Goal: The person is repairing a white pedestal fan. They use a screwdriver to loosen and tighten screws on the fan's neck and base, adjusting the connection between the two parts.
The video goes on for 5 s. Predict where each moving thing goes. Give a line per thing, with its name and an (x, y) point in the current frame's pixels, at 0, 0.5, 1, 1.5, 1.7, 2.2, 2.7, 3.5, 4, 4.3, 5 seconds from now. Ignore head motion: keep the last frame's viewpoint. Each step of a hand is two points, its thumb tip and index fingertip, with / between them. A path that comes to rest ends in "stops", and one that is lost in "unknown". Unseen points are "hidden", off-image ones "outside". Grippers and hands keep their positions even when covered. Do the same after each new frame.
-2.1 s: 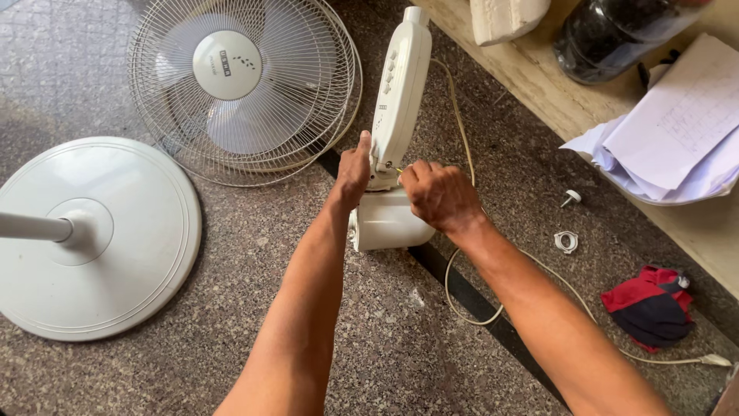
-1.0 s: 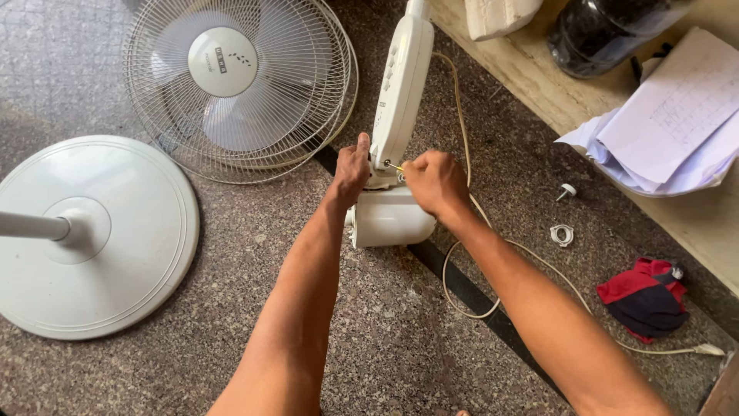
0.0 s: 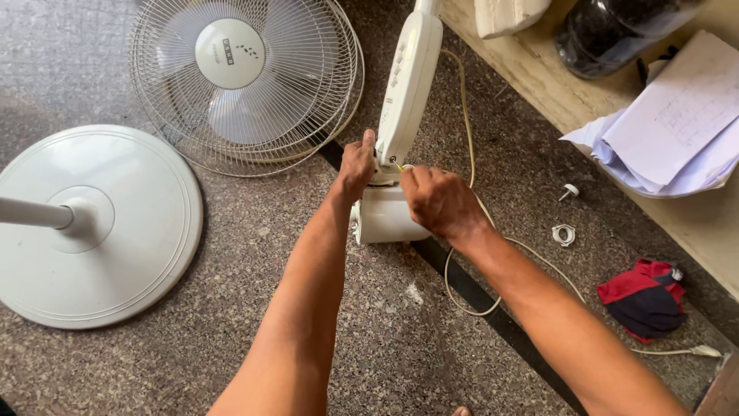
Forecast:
right hand: (412, 176)/(419, 186) (414, 177)/(425, 173) (414, 169)/(413, 187) (414, 167)/(418, 187) (412, 173)/(421, 174) (415, 167)/(423, 161) (405, 171)/(418, 191) (405, 166)/(421, 190) (403, 172)/(413, 178) (404, 160)/(415, 159) (403, 166)/(418, 183)

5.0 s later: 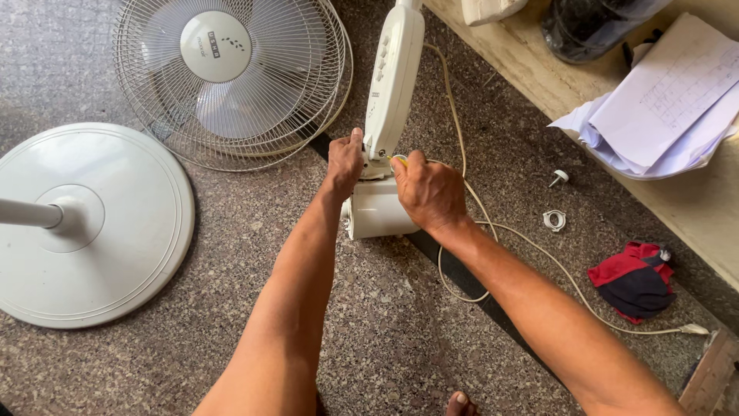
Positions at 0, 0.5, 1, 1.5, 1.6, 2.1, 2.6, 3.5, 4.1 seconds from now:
white fan neck with motor housing: (387, 119) (380, 119) (376, 119) (375, 120) (375, 120) (371, 121) (374, 119) (401, 108) (394, 102)
yellow screwdriver: (402, 161) (408, 159) (400, 165) (433, 162) (436, 161) (438, 165) (462, 157) (464, 145) (424, 169)
left hand: (356, 128)/(372, 153) (352, 131)/(368, 151) (362, 123)/(363, 153) (387, 151)/(365, 144) (387, 153)/(365, 146) (382, 152)/(370, 150) (388, 152)/(371, 146) (408, 153)/(382, 123) (396, 151)/(382, 113)
right hand: (395, 163)/(411, 179) (414, 161)/(424, 160) (412, 156)/(420, 187) (432, 169)/(429, 189) (432, 170)/(429, 188) (433, 174)/(435, 189) (449, 164)/(455, 179) (462, 162)/(450, 168) (435, 179)/(430, 192)

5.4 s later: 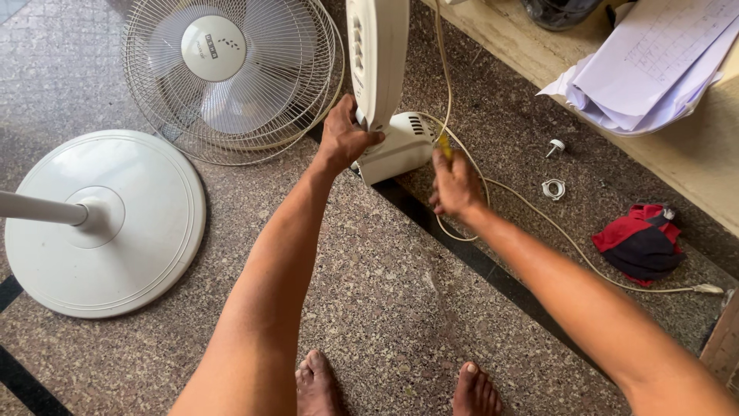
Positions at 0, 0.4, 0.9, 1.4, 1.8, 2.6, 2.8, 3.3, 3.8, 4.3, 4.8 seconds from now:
white fan neck with motor housing: (379, 90) (392, 98) (418, 106) (363, 107) (368, 100) (378, 137) (382, 145) (392, 164) (385, 148) (383, 134) (385, 119)
yellow screwdriver: (445, 143) (451, 122) (478, 95) (484, 136) (486, 139) (552, 134) (562, 142) (590, 168) (625, 199) (523, 164) (427, 144)
left hand: (381, 139)/(367, 109) (392, 148)/(377, 114) (400, 156)/(382, 135) (374, 149)/(357, 110) (405, 103)/(335, 54) (406, 81)/(378, 67) unknown
right hand: (442, 150)/(436, 164) (445, 115)/(426, 139) (479, 109)/(453, 118) (491, 144)/(482, 161) (492, 144)/(484, 167) (566, 143)/(551, 158) (616, 137)/(595, 160) (659, 169)/(626, 169) (655, 216)/(646, 201) (530, 180)/(525, 184) (429, 148)/(424, 165)

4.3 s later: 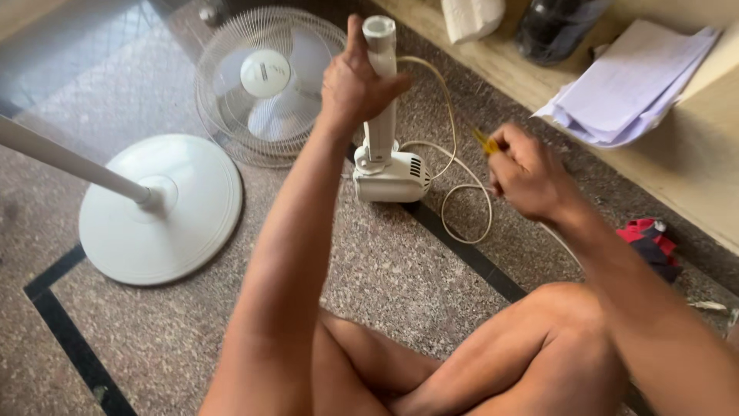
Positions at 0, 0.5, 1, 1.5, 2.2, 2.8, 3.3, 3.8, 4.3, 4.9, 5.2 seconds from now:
white fan neck with motor housing: (380, 125) (378, 109) (356, 119) (354, 135) (343, 137) (350, 138) (348, 132) (349, 128) (345, 126) (339, 130) (328, 131)
yellow screwdriver: (486, 142) (426, 143) (427, 144) (376, 144) (377, 131) (396, 147) (396, 144) (398, 144) (393, 144) (382, 149) (377, 156)
left hand: (405, 80)/(356, 13) (378, 87)/(353, 37) (382, 136)/(368, 133) (379, 160)/(369, 160) (379, 164)/(371, 161) (382, 161)/(366, 156) (370, 164)/(362, 151) (359, 157)/(359, 153) (357, 159)/(358, 156) (371, 155)/(355, 159) (369, 154)/(347, 157)
right hand: (492, 154)/(491, 160) (427, 145)/(424, 161) (422, 137)/(418, 145) (373, 144)/(372, 145) (368, 134)/(374, 138) (381, 146)/(377, 150) (381, 142)/(375, 146) (383, 143)/(378, 146) (382, 149)/(375, 145) (374, 153)/(368, 151) (368, 157)/(362, 158)

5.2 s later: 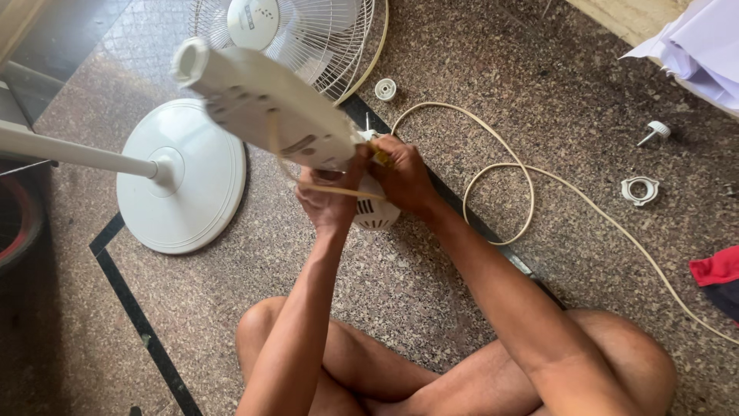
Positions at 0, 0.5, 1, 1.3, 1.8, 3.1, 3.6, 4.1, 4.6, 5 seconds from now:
white fan neck with motor housing: (305, 134) (283, 147) (279, 150) (280, 147) (286, 143) (289, 139) (288, 138) (290, 134) stops
yellow screwdriver: (378, 154) (373, 169) (362, 160) (371, 168) (368, 165) (360, 165) (355, 163) (356, 168) (348, 172) (357, 166)
left hand: (361, 158)/(339, 159) (323, 161)/(318, 157) (316, 165)/(320, 161) (317, 164)/(322, 160) (322, 163)/(326, 160) (325, 161)/(326, 160) (324, 161)/(327, 160) (331, 161)/(331, 160) stops
right hand: (364, 158)/(357, 160) (358, 179)/(346, 158) (368, 167)/(358, 157) (366, 169)/(365, 160) (361, 169)/(358, 155) (362, 159)/(373, 173) (363, 157)/(378, 175) (352, 171)/(349, 162) (337, 181)/(343, 158) (348, 170)/(348, 161)

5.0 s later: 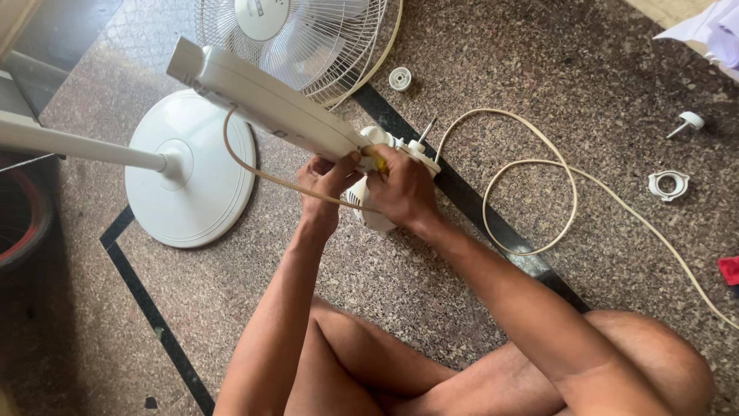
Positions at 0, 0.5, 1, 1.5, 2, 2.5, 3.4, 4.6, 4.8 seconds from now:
white fan neck with motor housing: (309, 127) (309, 126) (311, 125) (312, 124) (315, 123) (316, 125) (321, 122) stops
yellow screwdriver: (376, 159) (374, 175) (390, 160) (379, 177) (388, 149) (396, 154) (382, 165) (400, 152) (381, 167)
left hand: (354, 158)/(351, 154) (352, 156)/(354, 154) (361, 169)/(358, 156) (360, 167)/(353, 160) (362, 166)/(355, 161) (365, 169)/(361, 158) stops
right hand: (367, 164)/(367, 155) (373, 181)/(369, 147) (376, 158)/(371, 149) (381, 169)/(365, 143) (359, 173)/(372, 144) (382, 151)/(386, 144) (383, 154)/(387, 145) (371, 154)/(374, 150) (377, 160)/(384, 153)

